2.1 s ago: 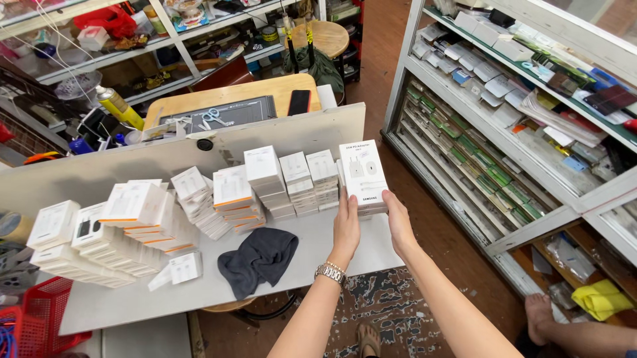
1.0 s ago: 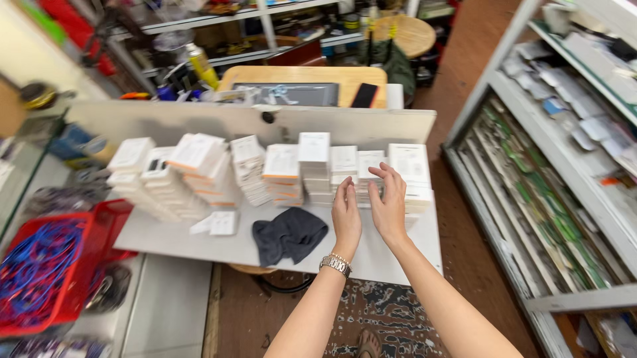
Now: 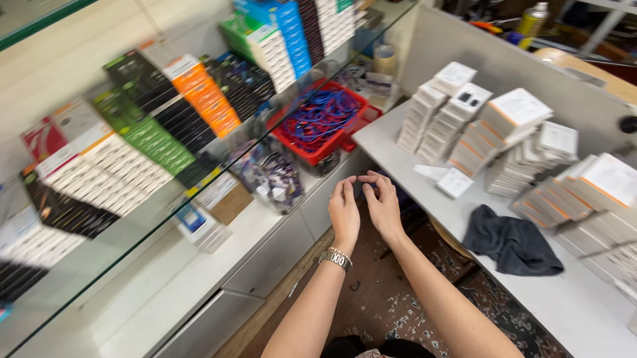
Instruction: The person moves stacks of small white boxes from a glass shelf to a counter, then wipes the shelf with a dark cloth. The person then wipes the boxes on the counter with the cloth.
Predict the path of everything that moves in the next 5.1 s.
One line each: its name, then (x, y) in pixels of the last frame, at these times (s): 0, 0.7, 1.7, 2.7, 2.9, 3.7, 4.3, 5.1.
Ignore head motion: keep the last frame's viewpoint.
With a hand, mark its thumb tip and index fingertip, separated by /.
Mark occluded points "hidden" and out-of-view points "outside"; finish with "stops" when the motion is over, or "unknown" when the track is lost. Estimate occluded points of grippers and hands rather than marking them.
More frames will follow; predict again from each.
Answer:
stack of white boxes with blue phone picture: (197, 222) (197, 222) (197, 222) (200, 232) (203, 233) (337, 173) (380, 144) (382, 130)
left hand: (346, 182)/(353, 179) (244, 224)/(249, 218) (192, 251)/(197, 260) (195, 255)/(205, 254) (199, 258)/(209, 256) (323, 198)/(329, 199) (363, 159)/(370, 166) (365, 139)/(369, 145)
right hand: (366, 187)/(362, 181) (262, 217)/(255, 213) (227, 220)/(234, 224) (226, 232)/(228, 241) (234, 234)/(236, 241) (366, 191)/(355, 195) (399, 161)/(393, 168) (392, 147)/(396, 155)

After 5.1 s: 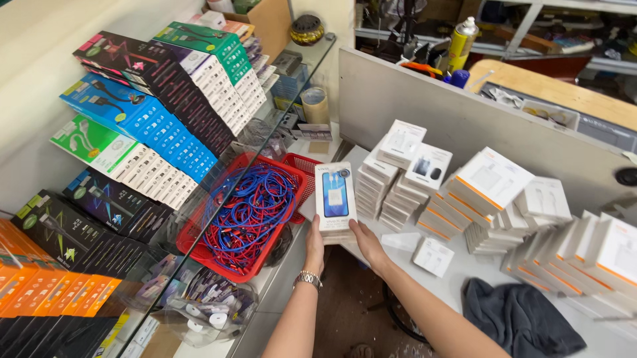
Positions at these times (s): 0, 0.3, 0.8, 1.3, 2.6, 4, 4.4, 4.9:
dark gray cloth: (520, 318) (520, 318) (520, 318) (520, 318) (435, 323) outside outside outside
left hand: (315, 215)/(322, 216) (312, 240)/(307, 233) (281, 325)/(285, 313) outside (429, 323)/(403, 304) outside outside outside
right hand: (352, 221)/(358, 222) (344, 236)/(357, 221) (305, 303)/(307, 279) outside/(275, 342) (442, 325)/(445, 302) outside outside outside

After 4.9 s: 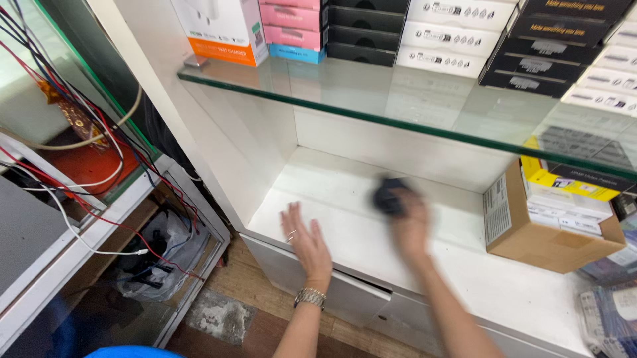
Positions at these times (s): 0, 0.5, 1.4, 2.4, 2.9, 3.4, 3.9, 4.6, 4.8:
dark gray cloth: (394, 198) (333, 185) (324, 163) (400, 196) (464, 198) (480, 286) (343, 207) (310, 161) (292, 180)
left hand: (315, 218)/(297, 202) (324, 220)/(306, 201) (318, 219)/(294, 202) (307, 242)/(277, 225) (404, 238)/(386, 212) (417, 240)/(396, 217) (317, 239)/(292, 222) (311, 233)/(292, 212) (304, 237)/(279, 217)
right hand: (398, 212)/(394, 192) (326, 198)/(329, 176) (315, 178)/(313, 158) (379, 206)/(389, 193) (434, 210)/(444, 188) (466, 297)/(472, 267) (354, 229)/(346, 206) (297, 172)/(302, 154) (285, 197)/(284, 179)

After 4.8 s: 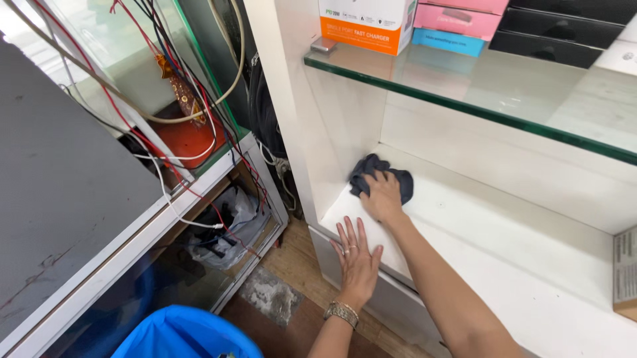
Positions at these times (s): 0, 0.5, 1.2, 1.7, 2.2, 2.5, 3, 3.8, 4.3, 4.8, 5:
dark gray cloth: (380, 180) (423, 214) (587, 298) outside (521, 303) (526, 284) (460, 260) (537, 251) (457, 218) (429, 227) (482, 247)
left hand: (382, 247)/(358, 218) (417, 247)/(388, 219) (556, 295)/(524, 257) (627, 353)/(595, 310) (531, 304)/(509, 273) (500, 284)/(478, 255) (467, 274)/(446, 246) (407, 255)/(387, 238) (401, 255)/(384, 236) (399, 254)/(383, 236) (402, 251)/(375, 229)
right hand: (362, 195)/(364, 175) (407, 232)/(400, 205) (557, 313)/(582, 286) outside (520, 328)/(530, 295) (504, 304)/(515, 270) (465, 287)/(473, 255) (497, 248)/(514, 224) (439, 231)/(444, 206) (416, 239)/(420, 219) (469, 269)/(478, 243)

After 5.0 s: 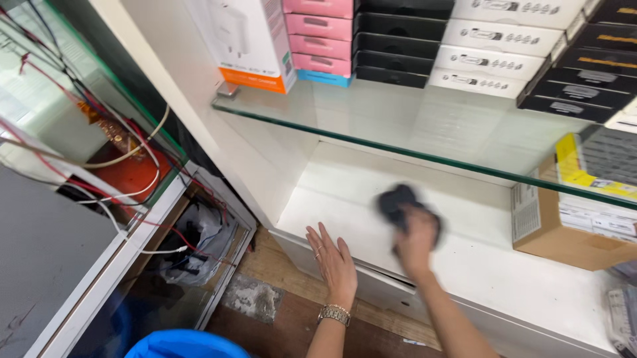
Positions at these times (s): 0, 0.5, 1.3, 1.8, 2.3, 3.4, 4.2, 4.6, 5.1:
dark gray cloth: (408, 214) (334, 187) (382, 238) (584, 298) (540, 280) outside hidden hidden hidden
left hand: (340, 236)/(316, 223) (339, 237)/(316, 219) (375, 255)/(363, 242) (470, 287)/(455, 273) (462, 283)/(446, 267) outside unknown
right hand: (402, 234)/(404, 211) (320, 205)/(315, 183) (370, 259)/(369, 240) (558, 302)/(589, 285) (510, 302)/(524, 270) outside unknown

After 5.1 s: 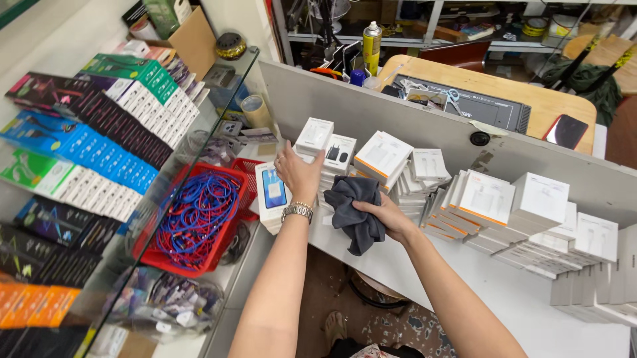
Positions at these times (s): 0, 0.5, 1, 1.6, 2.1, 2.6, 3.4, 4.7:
dark gray cloth: (356, 212) (345, 200) (371, 226) (405, 245) (402, 208) (395, 208) (388, 234) (430, 249)
small white charger box: (315, 136) (306, 161) (341, 213) (363, 205) (381, 221) (367, 213) (354, 209) (393, 238)
left hand: (324, 152)/(287, 141) (320, 183)/(289, 170) (318, 203)/(338, 196) (342, 198)/(360, 190) (389, 223)/(385, 190) (388, 227)/(373, 180) (333, 199)/(355, 192) (390, 225)/(379, 215)
right hand: (356, 204)/(356, 192) (351, 184)/(346, 182) (357, 222)/(362, 203) (403, 246)/(407, 227) (399, 198)/(392, 192) (394, 215)/(391, 189) (398, 246)/(386, 216) (432, 241)/(433, 225)

